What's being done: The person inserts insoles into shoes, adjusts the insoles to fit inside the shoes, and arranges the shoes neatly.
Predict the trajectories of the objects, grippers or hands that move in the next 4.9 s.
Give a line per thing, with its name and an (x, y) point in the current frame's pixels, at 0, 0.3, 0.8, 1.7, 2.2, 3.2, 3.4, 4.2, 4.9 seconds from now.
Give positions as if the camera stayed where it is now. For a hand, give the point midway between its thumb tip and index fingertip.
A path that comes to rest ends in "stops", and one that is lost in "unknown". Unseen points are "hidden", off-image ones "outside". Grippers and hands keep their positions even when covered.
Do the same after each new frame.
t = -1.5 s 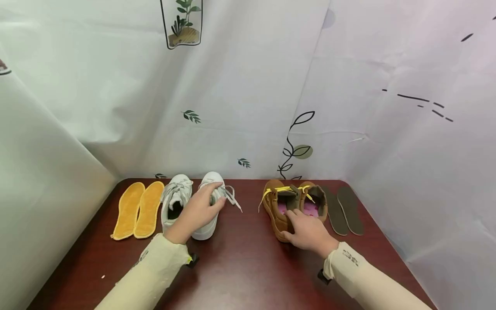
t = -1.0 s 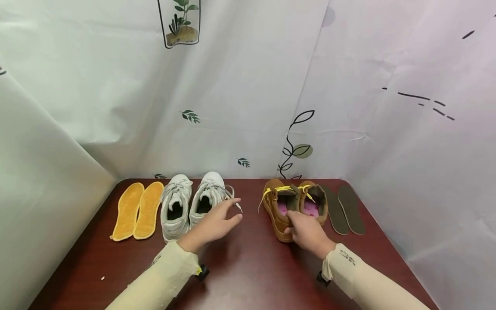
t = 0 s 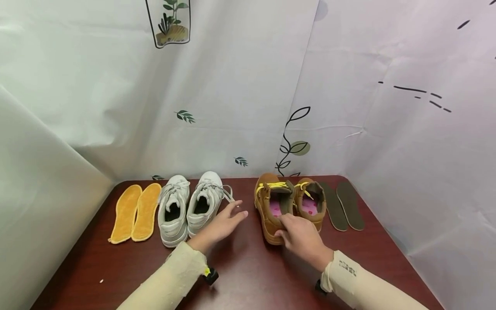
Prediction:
brown shoe with yellow laces: (273, 205) (265, 207) (257, 212) (251, 231) stops
left hand: (241, 208) (242, 207) (241, 209) (237, 229) (234, 221) stops
right hand: (275, 233) (267, 236) (256, 247) (246, 263) (246, 263) (270, 237) (298, 212) (347, 203) (344, 209)

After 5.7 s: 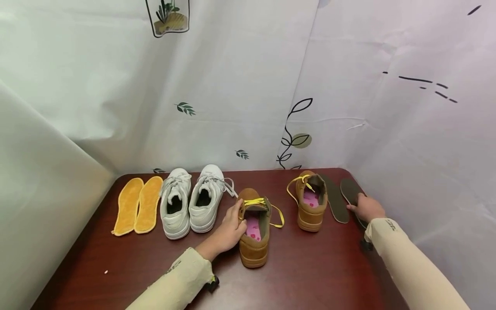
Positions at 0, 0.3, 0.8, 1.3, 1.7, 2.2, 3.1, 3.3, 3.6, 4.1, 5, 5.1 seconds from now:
dark olive insole: (355, 200) (352, 201) (355, 202) (356, 197) (354, 187) (338, 180) (303, 196) (294, 204) (287, 217) (285, 232) (279, 236) (277, 236)
right hand: (353, 209) (351, 208) (354, 209) (354, 204) (353, 196) (339, 189) (305, 207) (298, 214) (286, 221) (281, 238) (272, 242) (271, 241)

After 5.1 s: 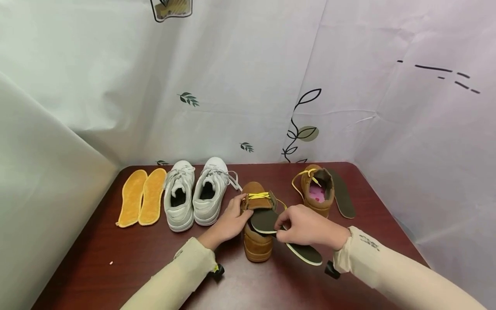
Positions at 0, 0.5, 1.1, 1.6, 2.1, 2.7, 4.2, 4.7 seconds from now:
dark olive insole: (285, 235) (275, 233) (271, 232) (267, 232) (264, 228) (260, 221) stops
right hand: (276, 238) (265, 235) (264, 235) (255, 236) (267, 244) (256, 236) (255, 234) (251, 231)

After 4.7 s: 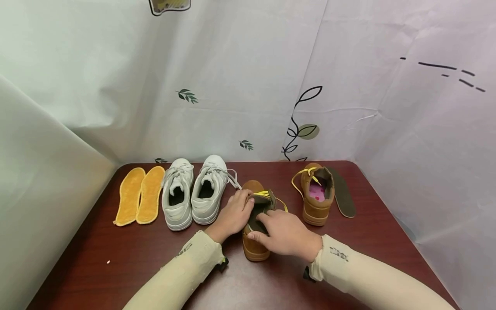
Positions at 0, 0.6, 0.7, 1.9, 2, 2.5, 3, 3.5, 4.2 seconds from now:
right hand: (250, 231) (250, 228) (251, 229) (257, 239) (256, 238) (258, 249) (258, 253) (253, 250) (254, 250)

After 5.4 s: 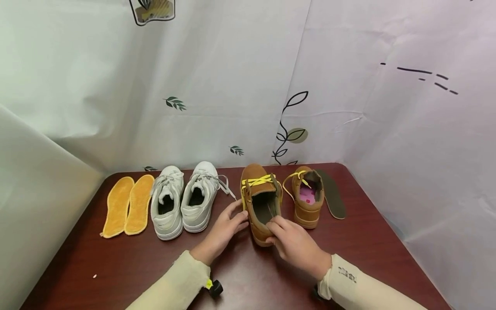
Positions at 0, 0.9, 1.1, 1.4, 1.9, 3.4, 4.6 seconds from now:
brown shoe with yellow laces: (261, 204) (270, 198) (269, 197) (271, 197) stops
brown shoe with yellow laces: (308, 197) (308, 197) (308, 197) (308, 197) (308, 197) (307, 195) (311, 182)
dark olive insole: (264, 208) (274, 198) (273, 197) (277, 195) stops
left hand: (243, 207) (258, 203) (258, 203) (262, 207) (256, 212) (239, 225) (236, 224)
right hand: (263, 238) (274, 222) (275, 220) (277, 214) (278, 213) (302, 217) (307, 212)

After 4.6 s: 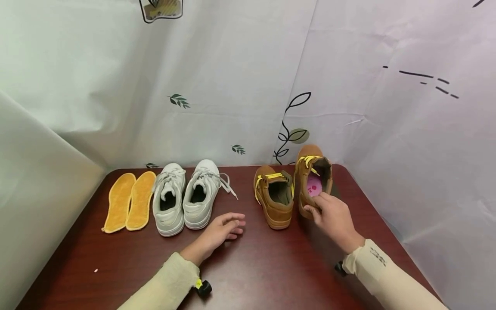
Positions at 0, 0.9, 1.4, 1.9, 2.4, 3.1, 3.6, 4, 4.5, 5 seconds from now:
brown shoe with yellow laces: (312, 182) (285, 185) (261, 203) (249, 214) (242, 226) (246, 231) stops
left hand: (237, 222) (250, 218) (245, 208) (236, 215) (230, 229) (230, 231) (227, 217) (238, 205) (235, 210) (238, 211)
right hand: (308, 212) (284, 223) (261, 244) (246, 259) (241, 271) (242, 269) (242, 268) stops

